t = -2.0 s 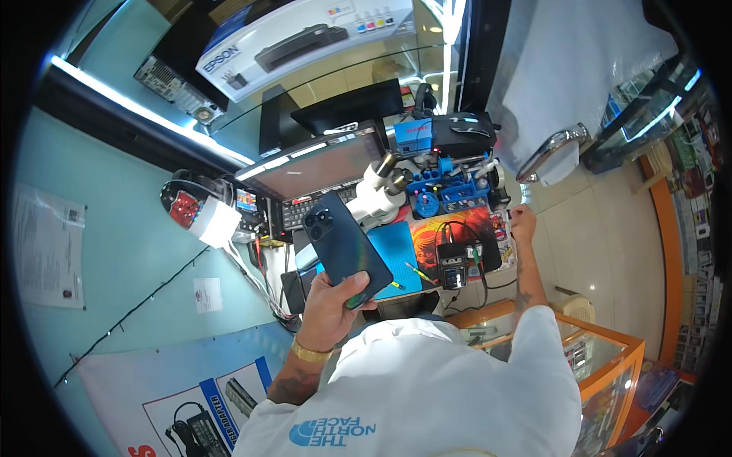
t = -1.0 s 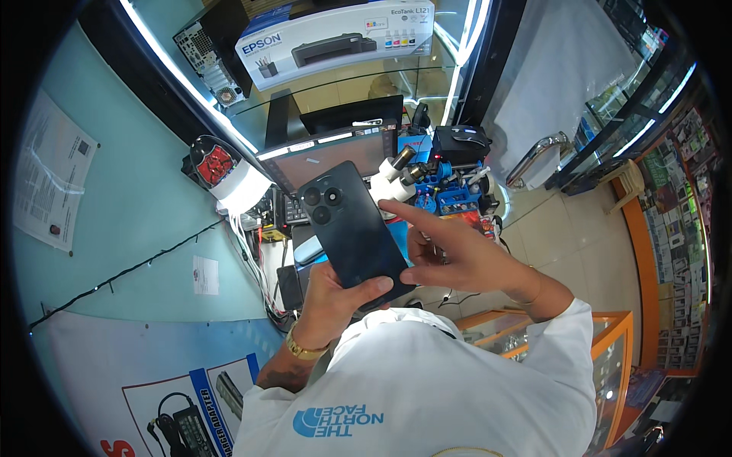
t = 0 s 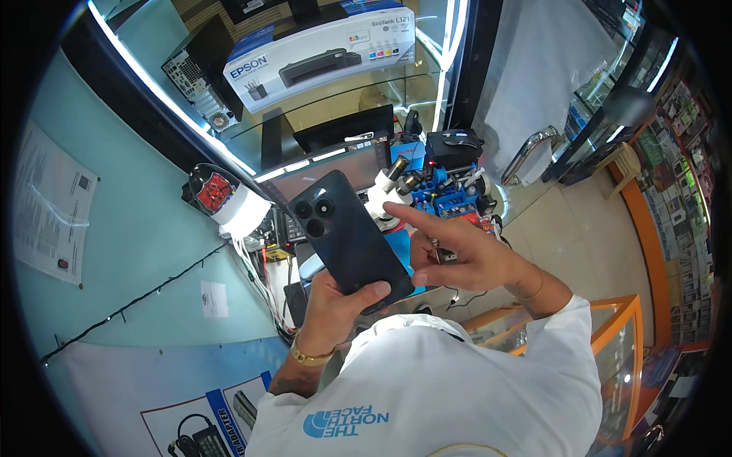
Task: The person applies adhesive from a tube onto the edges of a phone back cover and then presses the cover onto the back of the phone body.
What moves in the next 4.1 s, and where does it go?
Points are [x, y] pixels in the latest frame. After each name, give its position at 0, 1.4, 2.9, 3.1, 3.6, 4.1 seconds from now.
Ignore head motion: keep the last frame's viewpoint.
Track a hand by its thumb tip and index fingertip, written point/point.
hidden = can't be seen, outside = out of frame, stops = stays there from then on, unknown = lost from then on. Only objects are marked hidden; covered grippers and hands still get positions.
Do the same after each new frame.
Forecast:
dark blue smartphone: [351, 242] [371, 237] [389, 248] [396, 249] [391, 258] [375, 271]
left hand: [386, 286]/[386, 268] [369, 235]/[372, 226] [391, 242]/[390, 238] [402, 243]/[398, 234] [403, 260]/[398, 240] [375, 268]/[385, 254]
right hand: [415, 287]/[387, 206] [407, 275]/[400, 233] [480, 213]/[480, 215] [485, 215]/[486, 216] [424, 269]/[405, 204] [400, 278]/[395, 206]

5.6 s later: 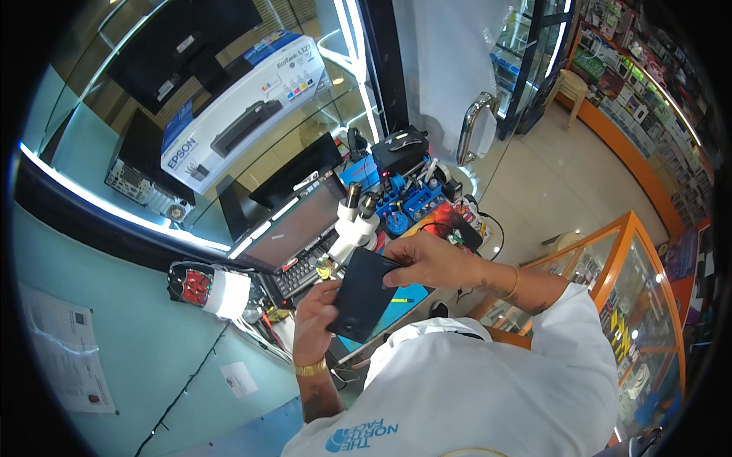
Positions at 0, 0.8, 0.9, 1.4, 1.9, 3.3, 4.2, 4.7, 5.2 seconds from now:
dark blue smartphone: [365, 295] [410, 282] [408, 283] [405, 293] [398, 287] [384, 313] [379, 300] [398, 273] [402, 279]
left hand: [327, 299]/[342, 280] [394, 258]/[402, 255] [387, 259]/[400, 259] [389, 270]/[389, 265] [383, 268]/[383, 263] [383, 289]/[378, 279] [379, 278]/[378, 269] [401, 268]/[399, 261] [398, 271]/[399, 267]
right hand: [386, 282]/[385, 275] [414, 233]/[415, 241] [433, 201]/[433, 211] [452, 191]/[454, 189] [452, 186]/[454, 190] [396, 276]/[367, 243] [381, 265]/[370, 248] [416, 210]/[410, 214] [451, 185]/[452, 186]

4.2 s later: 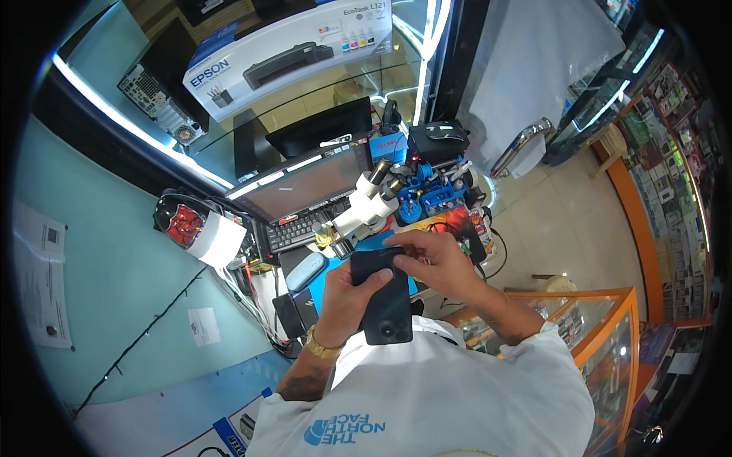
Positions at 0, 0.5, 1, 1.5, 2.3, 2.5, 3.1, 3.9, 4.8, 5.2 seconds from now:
dark blue smartphone: [382, 296] [405, 270] [406, 276] [393, 275] [388, 275] [381, 278] [369, 300] [322, 260] [339, 261] [366, 256]
left hand: [388, 272]/[389, 262] [410, 265]/[410, 257] [406, 268]/[407, 263] [394, 264]/[395, 263] [398, 267]/[388, 246] [390, 271]/[380, 248] [375, 287]/[381, 268] [334, 264]/[334, 254] [352, 261]/[351, 252] [363, 249]/[369, 251]
right hand: [396, 261]/[389, 238] [440, 209]/[431, 210] [471, 191]/[472, 192] [473, 199]/[473, 202] [426, 267]/[405, 232] [410, 274]/[388, 221] [380, 302]/[370, 228] [378, 295]/[382, 295] [417, 239]/[414, 244] [477, 190]/[479, 191]

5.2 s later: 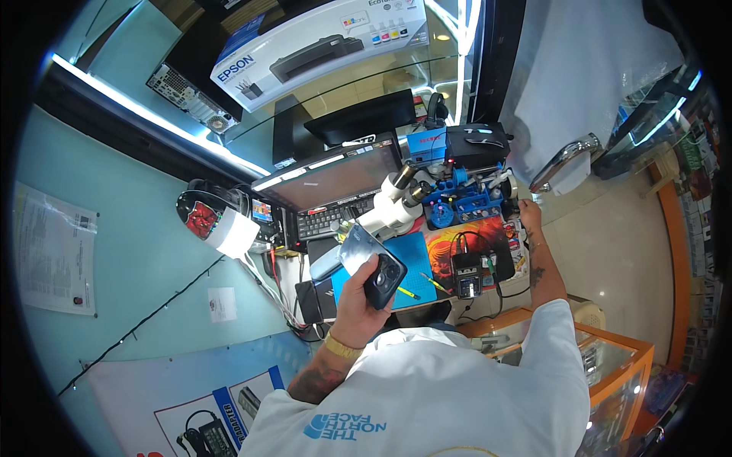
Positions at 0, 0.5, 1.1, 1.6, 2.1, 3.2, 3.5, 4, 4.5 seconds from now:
dark blue smartphone: [373, 265] [357, 273] [350, 267] [321, 274] [307, 286] [304, 286] [310, 285] [336, 306] [334, 273]
left hand: [370, 258]/[377, 261] [355, 262]/[362, 264] [352, 258]/[359, 260] [339, 276]/[335, 264] [326, 289]/[322, 273] [311, 283]/[320, 275] [307, 280]/[323, 281] [327, 291]/[349, 302] [338, 278]/[346, 259]
right hand: [519, 199]/[521, 200] [513, 204]/[515, 206] [523, 221]/[522, 221] [393, 302]/[396, 258] [377, 308]/[373, 268] [353, 316]/[351, 294] [349, 323]/[349, 276] [350, 305]/[347, 270] [380, 280]/[386, 238]

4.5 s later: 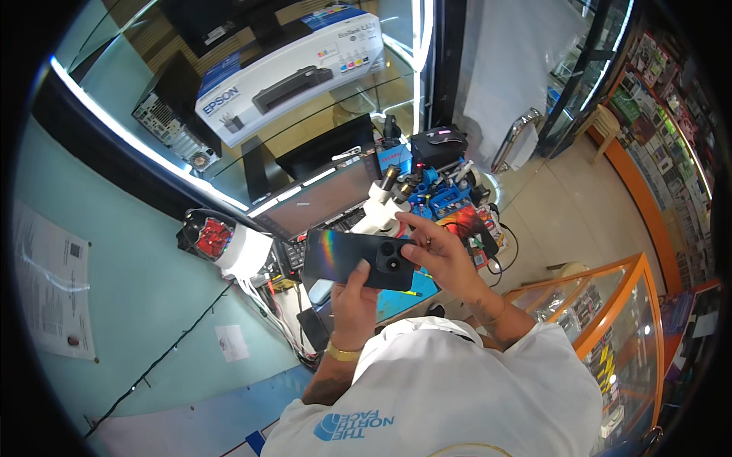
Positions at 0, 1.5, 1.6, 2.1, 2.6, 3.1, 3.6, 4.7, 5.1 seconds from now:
dark blue smartphone: [359, 259] [366, 260] [365, 259] [353, 271] [341, 272] [329, 282] [310, 283] [309, 285] [333, 293]
left hand: [365, 262]/[366, 246] [355, 264]/[364, 256] [353, 265]/[363, 257] [361, 269]/[347, 254] [351, 278]/[332, 254] [343, 288]/[326, 264] [324, 290]/[300, 265] [312, 296]/[308, 269] [327, 299]/[346, 276]
right hand: [403, 252]/[398, 216] [480, 198]/[480, 202] [480, 200]/[481, 205] [485, 199]/[488, 200] [416, 279]/[385, 223] [386, 292]/[365, 228] [381, 287]/[360, 227] [368, 303]/[351, 235] [359, 318]/[340, 243]

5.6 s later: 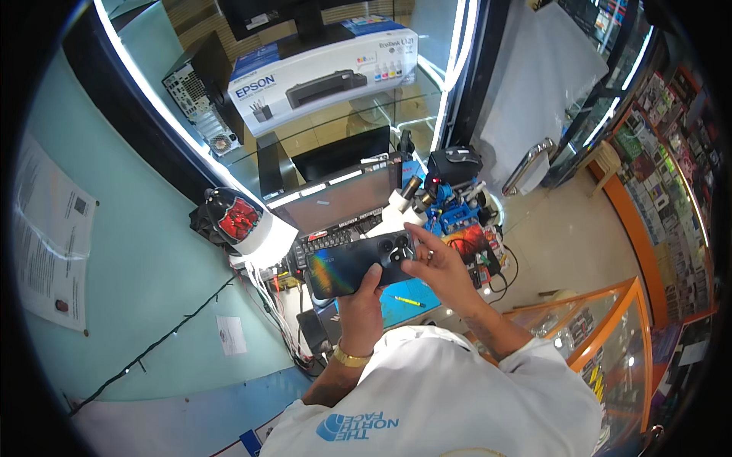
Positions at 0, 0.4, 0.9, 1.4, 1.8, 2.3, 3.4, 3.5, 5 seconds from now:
dark blue smartphone: [361, 264] [376, 262] [413, 277] [415, 274] [414, 282] [410, 281] [401, 294] [398, 296] [408, 247]
left hand: [374, 267]/[367, 251] [332, 264]/[342, 253] [393, 287]/[397, 269] [418, 262]/[418, 265] [405, 265]/[411, 271] [398, 266]/[409, 270] [407, 275]/[409, 269] [410, 283]/[405, 268] [381, 240]/[393, 230]
right hand: [407, 265]/[405, 228] [417, 250]/[412, 225] [435, 237]/[424, 205] [500, 210]/[501, 210] [484, 214]/[485, 214] [487, 218]/[486, 221] [429, 283]/[420, 227] [426, 285]/[417, 231] [432, 259]/[428, 248]

